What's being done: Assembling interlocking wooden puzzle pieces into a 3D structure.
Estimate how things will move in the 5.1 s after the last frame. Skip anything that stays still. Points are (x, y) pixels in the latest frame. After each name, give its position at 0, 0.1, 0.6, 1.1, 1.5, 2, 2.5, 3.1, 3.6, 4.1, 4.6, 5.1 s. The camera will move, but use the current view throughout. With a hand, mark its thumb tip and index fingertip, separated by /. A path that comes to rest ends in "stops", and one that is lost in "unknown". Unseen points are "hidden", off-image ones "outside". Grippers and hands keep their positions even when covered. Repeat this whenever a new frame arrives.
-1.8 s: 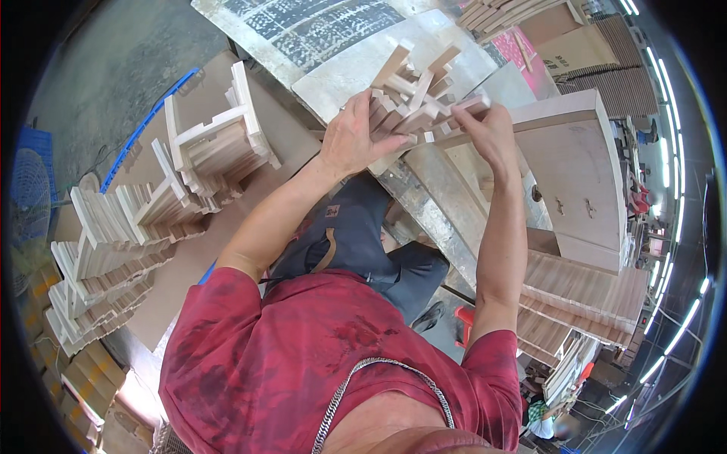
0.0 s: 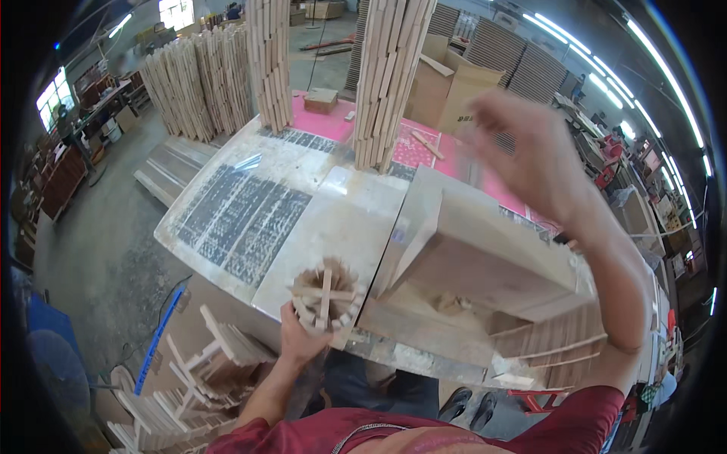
bundle of nested wooden cross stands: (326, 296) (329, 302) (304, 276) (273, 227) (237, 45) outside outside outside outside outside outside outside
left hand: (339, 322)/(304, 297) (337, 330)/(306, 303) (310, 302)/(283, 268) (277, 250)/(251, 216) (213, 97)/(198, 76) outside outside outside outside outside outside outside
right hand: (455, 168)/(463, 143) (497, 81)/(505, 78) (436, 17)/(457, 9) (432, 9)/(442, 0) (430, 10)/(440, 3) (431, 10)/(445, 3) (423, 8)/(437, 2) (428, 9)/(440, 3) (425, 9)/(439, 3) outside outside outside

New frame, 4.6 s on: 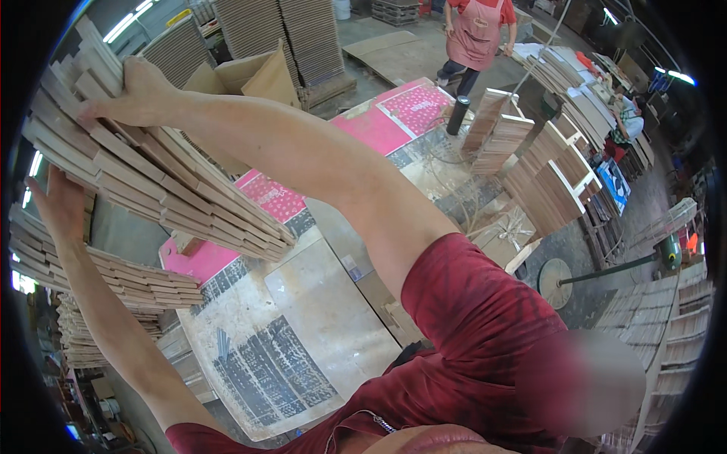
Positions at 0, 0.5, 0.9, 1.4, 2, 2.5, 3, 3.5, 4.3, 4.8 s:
bundle of nested wooden cross stands: (75, 100) (78, 90) (76, 93) (86, 105) (217, 74) (217, 74) (217, 74) (217, 74) (217, 74) hidden
H-shaped wooden piece: hidden hidden hidden hidden (551, 189) (551, 189) (551, 189) (557, 183) (582, 183) (569, 292)
left hand: (37, 175)/(64, 147) (41, 157)/(60, 134) (40, 167)/(58, 142) (42, 185)/(55, 174) (74, 325)/(75, 313) (115, 358)/(104, 323) (201, 376)/(168, 323) (327, 354)/(305, 334) (380, 369)/(380, 367) (498, 359)/(495, 356)
right hand: (85, 120)/(122, 73) (83, 106)/(124, 75) (80, 130)/(135, 75) (210, 132)/(259, 98) (551, 115)/(552, 118) (559, 120)/(558, 121) (577, 124)/(574, 123) (591, 185)/(586, 170) (608, 194)/(609, 186) (571, 302)/(570, 301)

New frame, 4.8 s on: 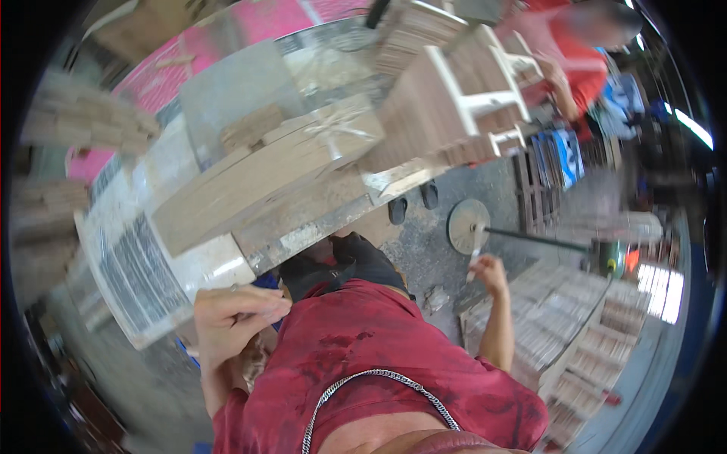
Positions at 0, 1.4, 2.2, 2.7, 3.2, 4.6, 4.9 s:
H-shaped wooden piece: (475, 252) (344, 249) (317, 244) (315, 252) (319, 251) (285, 253) (291, 254)
H-shaped wooden piece: hidden (226, 355) (329, 265) (325, 258) (329, 256) (291, 256) (295, 257)
left hand: (279, 311)/(277, 305) (215, 366)/(206, 369) (324, 275)/(321, 269) (319, 267)/(319, 264) (327, 268)/(321, 255) (286, 259)/(282, 246) (294, 262)/(287, 249)
right hand: (472, 265)/(472, 264) (360, 275)/(358, 269) (336, 263)/(328, 255) (333, 265)/(327, 260) (329, 257)/(332, 258) (330, 276)/(329, 276) (353, 250)/(358, 248)

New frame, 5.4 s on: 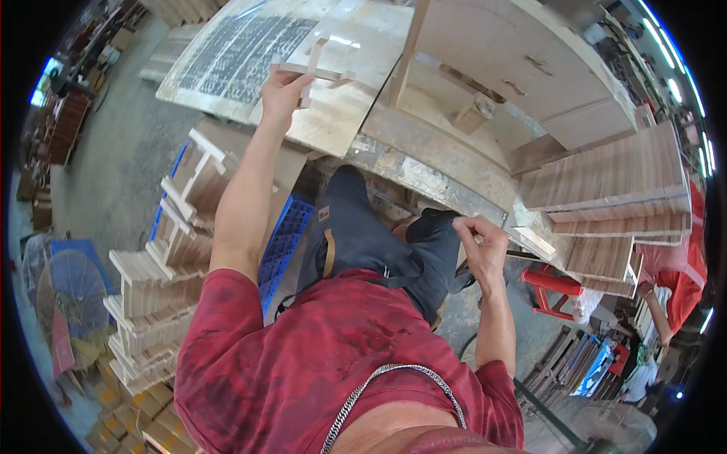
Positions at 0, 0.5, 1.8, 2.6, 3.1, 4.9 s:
H-shaped wooden piece: (311, 72) (320, 75) (325, 80) stops
H-shaped wooden piece: (311, 72) (316, 75) (328, 79) stops
H-shaped wooden piece: hidden hidden hidden (482, 217) (454, 211) (397, 172)
H-shaped wooden piece: (195, 176) hidden (200, 161) (453, 245) (461, 221) (397, 161)
left hand: (310, 78)/(311, 79) (301, 91)/(314, 75) (208, 173)/(202, 172) (417, 246)/(424, 233) (440, 227)/(435, 217) (382, 173)/(382, 166)
right hand: (459, 222)/(462, 226) (603, 299)/(606, 292) unknown

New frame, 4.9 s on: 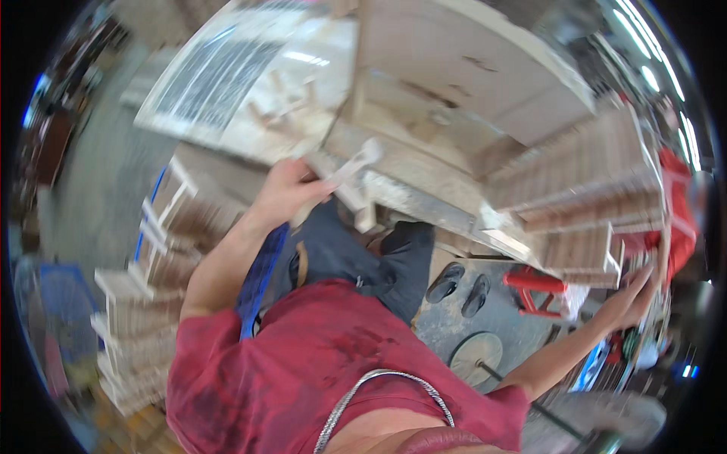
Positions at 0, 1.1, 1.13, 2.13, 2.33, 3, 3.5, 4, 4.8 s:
H-shaped wooden piece: (338, 184) (274, 97) (275, 96) (292, 107) (292, 112) (277, 104) stops
H-shaped wooden piece: (343, 174) (274, 97) (275, 96) (292, 107) (292, 112) (277, 104) stops
H-shaped wooden piece: hidden hidden hidden hidden hidden hidden (648, 161) (584, 179) (424, 220)
H-shaped wooden piece: hidden hidden hidden (175, 197) (175, 197) (175, 197) (175, 197) (173, 209) (393, 240)
left hand: (333, 187)/(335, 181) (260, 135)/(243, 104) (262, 132)/(247, 100) (283, 127)/(272, 121) (278, 134)/(268, 129) (255, 141)/(240, 123) (153, 218)/(139, 202) (180, 215)/(172, 203) (369, 253)/(371, 234)
right hand: (640, 260)/(636, 255) (305, 91)/(310, 91) (305, 91)/(310, 91) (301, 130)/(321, 114) (301, 135)/(314, 125) (666, 253)/(666, 238) (663, 180)/(663, 159) (673, 188)/(674, 174) (417, 250)/(415, 238)

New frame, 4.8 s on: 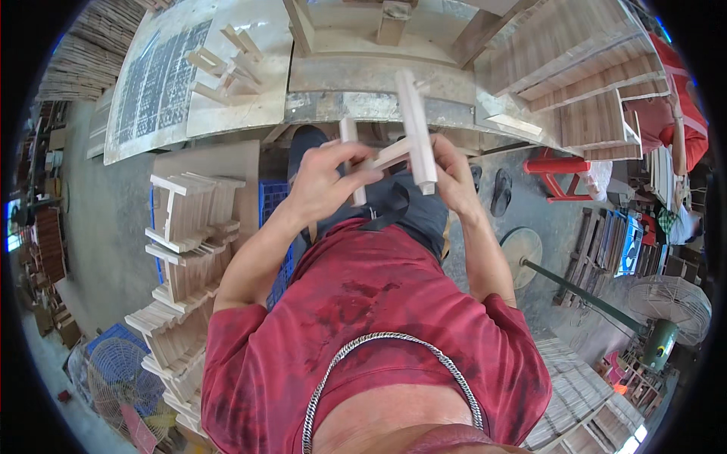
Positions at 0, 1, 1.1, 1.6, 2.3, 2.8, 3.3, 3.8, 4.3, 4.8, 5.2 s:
H-shaped wooden piece: (226, 66) (226, 66) (226, 66) (226, 66) (226, 66) (226, 66) (226, 66) (226, 66) (230, 70) (243, 55) (234, 64)
H-shaped wooden piece: (226, 66) (226, 66) (226, 66) (226, 66) (226, 66) (226, 66) (226, 66) (226, 66) (230, 70) (243, 55) (234, 64)
H-shaped wooden piece: (226, 68) (226, 68) (226, 68) (226, 68) (226, 68) (226, 68) (226, 68) (226, 68) (229, 70) (244, 57) (234, 64)
H-shaped wooden piece: (226, 68) (226, 68) (226, 68) (226, 68) (226, 68) (226, 68) (226, 68) (226, 68) (229, 70) (244, 57) (234, 64)
H-shaped wooden piece: (418, 125) (386, 129) (383, 129) (377, 131) (337, 115) (326, 115) (266, 82) (223, 56) (236, 69) (249, 58) (234, 64)
H-shaped wooden piece: (389, 153) (405, 131) (400, 130) (403, 131) (353, 118) (333, 108) (258, 85) (219, 57) (234, 70) (248, 58) (234, 64)
left hand: (370, 179)/(365, 158) (387, 149)/(381, 148) (384, 146)/(379, 143) (386, 148)/(382, 136) (350, 135)/(348, 117) (337, 127)/(331, 107) (245, 135)/(236, 117) (233, 97)/(204, 84) (237, 95)/(214, 90) (246, 86)/(225, 82) (216, 125)/(193, 119)
right hand: (421, 159)/(415, 148) (400, 162)/(397, 148) (398, 160)/(394, 151) (393, 140)/(394, 119) (366, 145)/(362, 115) (407, 126)/(408, 131) (301, 47)/(294, 50) (242, 29)/(246, 26) (251, 85)/(264, 54) (256, 79)/(272, 53) (502, 81)/(498, 69)

